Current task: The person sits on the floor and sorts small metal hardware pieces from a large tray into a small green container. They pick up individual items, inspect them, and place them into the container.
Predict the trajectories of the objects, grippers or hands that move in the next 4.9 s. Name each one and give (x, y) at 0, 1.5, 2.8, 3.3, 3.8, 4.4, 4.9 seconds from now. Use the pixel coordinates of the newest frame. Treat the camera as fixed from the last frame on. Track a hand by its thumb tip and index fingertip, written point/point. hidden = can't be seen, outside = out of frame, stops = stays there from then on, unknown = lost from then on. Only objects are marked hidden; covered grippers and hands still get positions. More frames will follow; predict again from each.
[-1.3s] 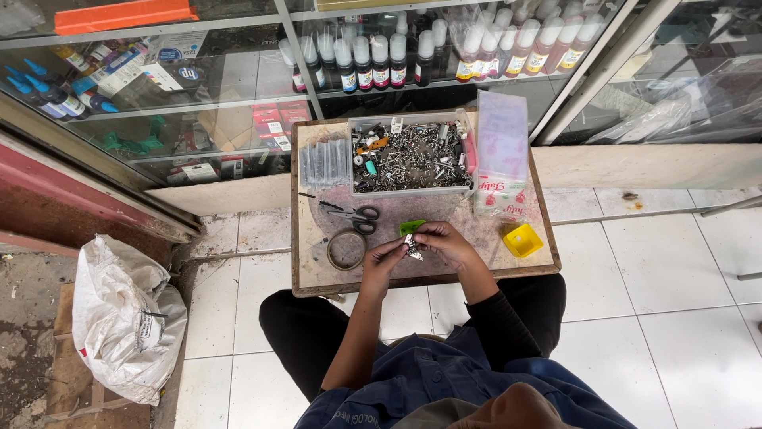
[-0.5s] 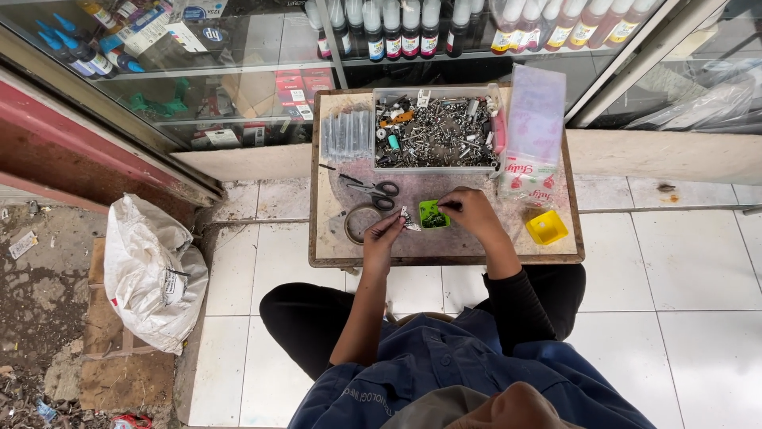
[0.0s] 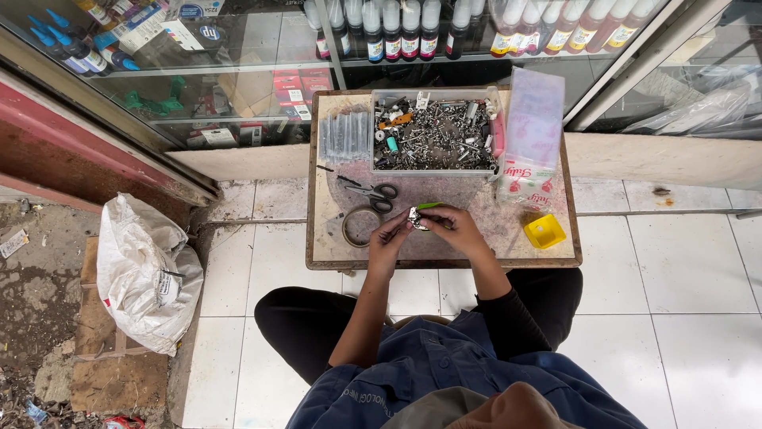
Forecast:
left hand: (412, 223)/(409, 209) (420, 222)/(419, 211) (414, 225)/(407, 212) (413, 224)/(406, 213) (401, 222)/(393, 212) (398, 220)/(392, 211) (412, 223)/(406, 212)
right hand: (420, 221)/(417, 211) (433, 223)/(432, 219) (420, 223)/(416, 219) (421, 218)/(419, 214) (445, 208)/(442, 204) (447, 209)/(443, 202) (416, 224)/(415, 211)

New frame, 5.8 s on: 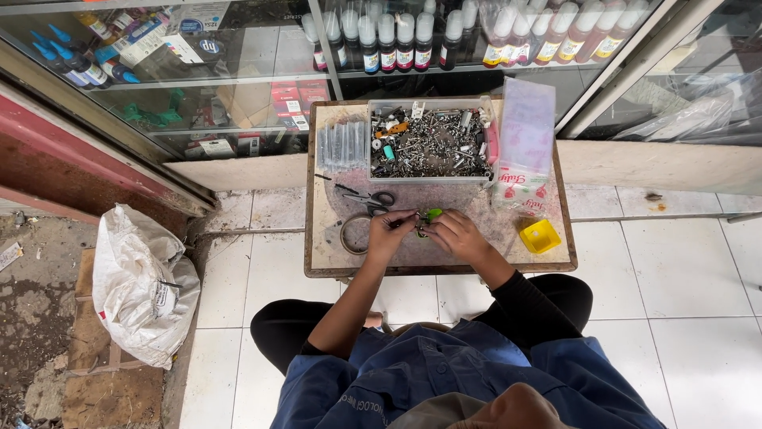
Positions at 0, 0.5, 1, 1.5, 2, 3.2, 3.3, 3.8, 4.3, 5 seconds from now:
shiny metal magnet bracket: (421, 223) (414, 212) (413, 214) (419, 217) (376, 203) (402, 222) (403, 221) (398, 213) (388, 204) (415, 198)
left hand: (417, 216)/(414, 207) (410, 213)/(409, 205) (408, 211)/(407, 201) (414, 214)/(414, 205) (367, 203)/(368, 197) (405, 214)/(402, 209) (406, 214)/(402, 211) (396, 207)/(392, 205) (392, 199)/(389, 198) (410, 198)/(405, 194)
right hand: (423, 229)/(428, 231) (474, 196)/(479, 196) (430, 210)/(427, 205) (424, 211)/(423, 214) (452, 206)/(455, 204) (410, 219)/(409, 213) (410, 217)/(413, 211) (433, 215)/(440, 211) (426, 212)/(421, 209) (429, 206)/(429, 195)

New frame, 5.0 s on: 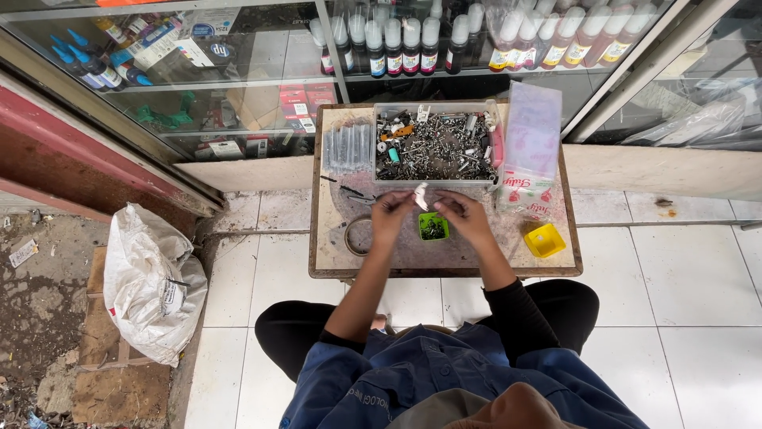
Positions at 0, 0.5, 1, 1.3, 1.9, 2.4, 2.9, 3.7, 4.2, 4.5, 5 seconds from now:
shiny metal magnet bracket: (420, 197) (465, 163) hidden hidden hidden hidden hidden hidden (449, 130) (444, 141) (447, 135)
left hand: (416, 197)/(411, 193) (380, 233)/(381, 229) (348, 254)/(355, 257) (352, 255)/(359, 258) (351, 257)/(358, 262) (344, 256)/(353, 261) (342, 255)/(351, 260) (347, 256)/(357, 263) (396, 199)/(400, 200) (437, 148)/(434, 146) (420, 150)/(412, 137)
right hand: (434, 205)/(435, 194) (461, 166)/(465, 162) (443, 150)/(442, 146) (422, 155)/(420, 150) (409, 155)/(409, 152) (437, 123)/(434, 117) (423, 121)/(422, 120) (424, 122)/(422, 121) (444, 129)/(443, 121) (446, 136)/(445, 128) (449, 128)/(451, 121)

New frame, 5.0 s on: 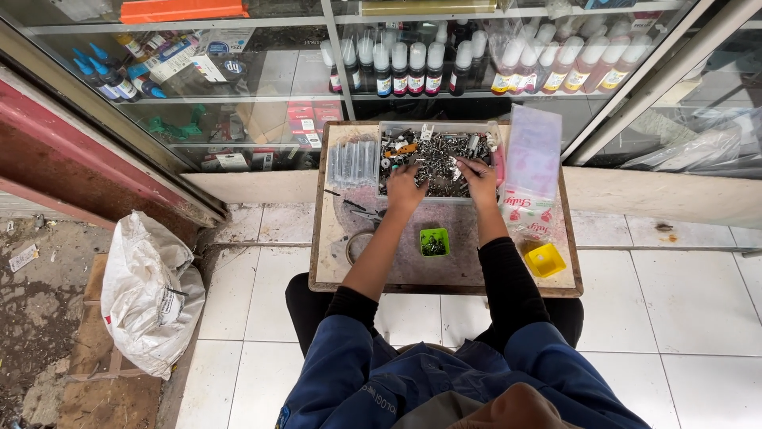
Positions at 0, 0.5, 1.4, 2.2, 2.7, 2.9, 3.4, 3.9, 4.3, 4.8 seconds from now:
shiny metal magnet bracket: (455, 168) (452, 172) (449, 171) (450, 173) (453, 171) (460, 172) (453, 199) (436, 250) (438, 252) (458, 244)
small green container: (433, 242) (433, 242) (433, 242) (433, 242) (433, 242) (433, 242) (433, 242) (433, 242) (433, 242) (440, 262)
left hand: (428, 181)/(420, 167) (450, 171)/(449, 170) (453, 177)/(447, 172) (448, 174)/(445, 170) (452, 171)/(448, 169) (445, 176)/(443, 174) (437, 238)/(426, 225) (433, 244)/(425, 235) (430, 247)/(428, 242) (437, 258)/(434, 251)
right hand: (457, 161)/(459, 154) (453, 163)/(455, 157) (453, 168)/(452, 161) (452, 166)/(452, 159) (453, 165)/(454, 158) (462, 166)/(462, 160) (454, 192)/(453, 185) (439, 242)/(439, 235) (441, 245)/(441, 237) (459, 236)/(461, 230)

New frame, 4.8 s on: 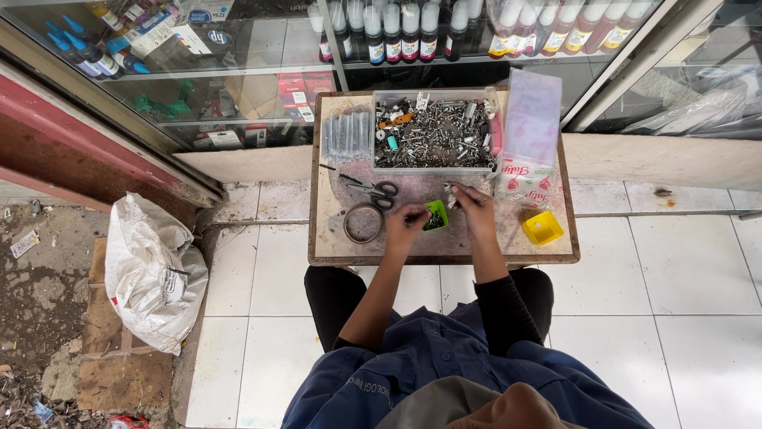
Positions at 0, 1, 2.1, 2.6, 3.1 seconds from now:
shiny metal magnet bracket: (450, 195) (468, 156) (476, 149) hidden hidden
left hand: (430, 211)/(427, 205) (407, 240)/(406, 226) (398, 240)/(398, 227) stops
right hand: (451, 187)/(453, 182) (467, 160)/(464, 154) (477, 155)/(473, 147) (542, 195)/(540, 190) (531, 192)/(528, 191)

